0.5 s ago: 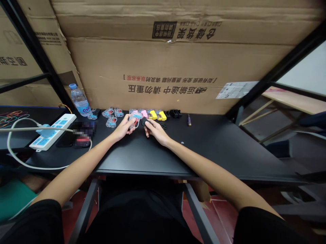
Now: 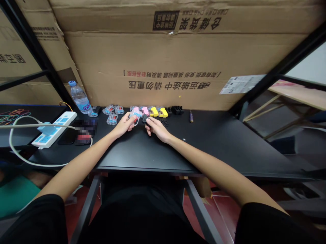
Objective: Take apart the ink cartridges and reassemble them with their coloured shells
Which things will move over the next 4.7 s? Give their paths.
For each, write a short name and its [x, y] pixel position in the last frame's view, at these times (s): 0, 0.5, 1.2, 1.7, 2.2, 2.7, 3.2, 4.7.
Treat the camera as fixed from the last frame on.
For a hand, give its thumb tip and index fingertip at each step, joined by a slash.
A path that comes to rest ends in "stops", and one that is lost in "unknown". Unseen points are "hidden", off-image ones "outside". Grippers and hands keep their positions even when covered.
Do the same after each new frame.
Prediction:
clear ink cartridge with blue and red parts: [136, 117] [137, 119] [137, 121] [138, 121] [139, 122] [140, 121] [139, 124] [139, 116]
right hand: [145, 119]/[143, 121] [143, 122]/[140, 123] [143, 123]/[143, 126] [143, 123]/[142, 127] [143, 123]/[142, 126] [143, 122]/[145, 126] [144, 122]/[144, 127] [142, 123]/[145, 124]

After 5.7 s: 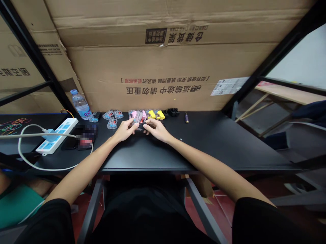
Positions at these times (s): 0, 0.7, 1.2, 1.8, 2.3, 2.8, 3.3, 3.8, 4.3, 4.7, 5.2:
clear ink cartridge with blue and red parts: [139, 119] [140, 122] [136, 114] [141, 112] [134, 113] [155, 108] stops
black cartridge shell: [143, 125] [149, 124] [144, 118] [144, 119] [141, 117] [159, 110] stops
clear ink cartridge with blue and red parts: [112, 124] [112, 124] [112, 124] [112, 124] [112, 124] [112, 124] [112, 124] [114, 124] [134, 127] [133, 125] [132, 124]
black cartridge shell: hidden hidden hidden hidden hidden hidden hidden hidden hidden [170, 112] [147, 123]
left hand: [139, 124]/[138, 127] [138, 126]/[137, 124] [139, 124]/[138, 125] [138, 120]/[133, 125] [139, 124]/[137, 128] [134, 124]/[134, 126] [133, 123]/[133, 125] [113, 119]/[114, 120] [135, 129]/[136, 128] [133, 128]/[134, 128] [137, 125]/[137, 123]
right hand: [142, 126]/[145, 126] [147, 117]/[146, 122] [143, 121]/[141, 122] [143, 121]/[144, 126] [142, 122]/[143, 124] [162, 111]/[161, 112] [160, 111]/[160, 114] [167, 107]/[165, 112] [172, 114]/[165, 111] [170, 116]/[170, 117] [147, 121]/[148, 122]

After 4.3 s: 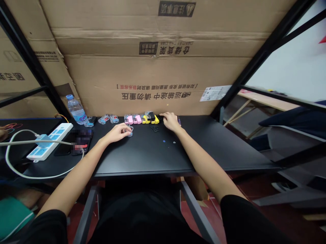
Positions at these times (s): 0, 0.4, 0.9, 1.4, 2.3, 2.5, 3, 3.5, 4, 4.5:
black cartridge shell: hidden [164, 117] [141, 127] [134, 136] [134, 136] [134, 136] [134, 136] [135, 137] stops
left hand: [130, 133]/[131, 132] [128, 132]/[130, 132] [132, 129]/[132, 127] [134, 131]/[132, 129] [134, 129]/[137, 127] [135, 130]/[139, 127] [135, 130]/[135, 130] [135, 131]/[136, 132] [136, 132]/[136, 134] [136, 131]/[133, 134]
right hand: [165, 118]/[159, 116] [164, 121]/[163, 121] [141, 125]/[143, 127] [157, 124]/[156, 126] [142, 134]/[145, 134] [143, 135]/[145, 136] [142, 135]/[141, 135] [142, 138]/[140, 136] [136, 134]/[138, 132] [136, 132]/[138, 134]

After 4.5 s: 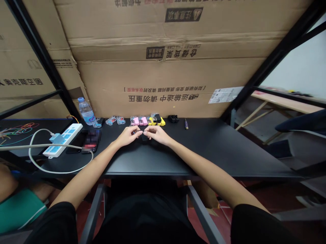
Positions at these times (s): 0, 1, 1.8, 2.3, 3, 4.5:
left hand: [142, 132]/[139, 135] [143, 139]/[143, 139] stops
right hand: [142, 133]/[144, 135] [159, 137]/[162, 135] [147, 135]/[143, 133] [147, 134]/[142, 133] [145, 135]/[139, 132] [147, 134]/[144, 135]

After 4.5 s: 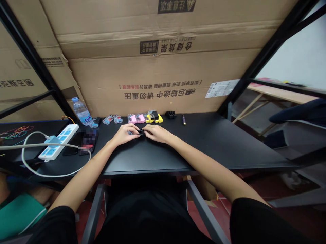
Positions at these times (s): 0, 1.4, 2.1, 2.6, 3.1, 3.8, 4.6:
clear ink cartridge with blue and red parts: [131, 133] [132, 130] [135, 132] [136, 129] stops
black cartridge shell: [142, 133] [144, 134] [147, 131] stops
left hand: [140, 135]/[139, 135] [127, 128]/[132, 127] [134, 137]/[136, 131] [134, 129]/[135, 128] [132, 125]/[135, 123] [135, 132]/[135, 117] [136, 134]/[137, 122]
right hand: [145, 132]/[141, 133] [147, 125]/[147, 130] [146, 129]/[143, 127] [145, 136]/[142, 128] [147, 127]/[142, 125] [142, 133]/[140, 127] [142, 134]/[139, 128]

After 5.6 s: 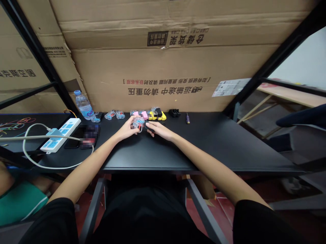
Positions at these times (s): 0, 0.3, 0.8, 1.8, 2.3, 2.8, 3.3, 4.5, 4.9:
clear ink cartridge with blue and red parts: [138, 123] [140, 123] [138, 122] [139, 123] [140, 127] [133, 119] [139, 124] [140, 124] [140, 122]
left hand: [139, 131]/[141, 118] [140, 129]/[141, 117] [139, 127]/[138, 116] [141, 125]/[141, 121] [142, 126]/[142, 124] [135, 116]/[132, 120] [141, 123]/[138, 123] [142, 124]/[141, 123] [141, 127]/[139, 128]

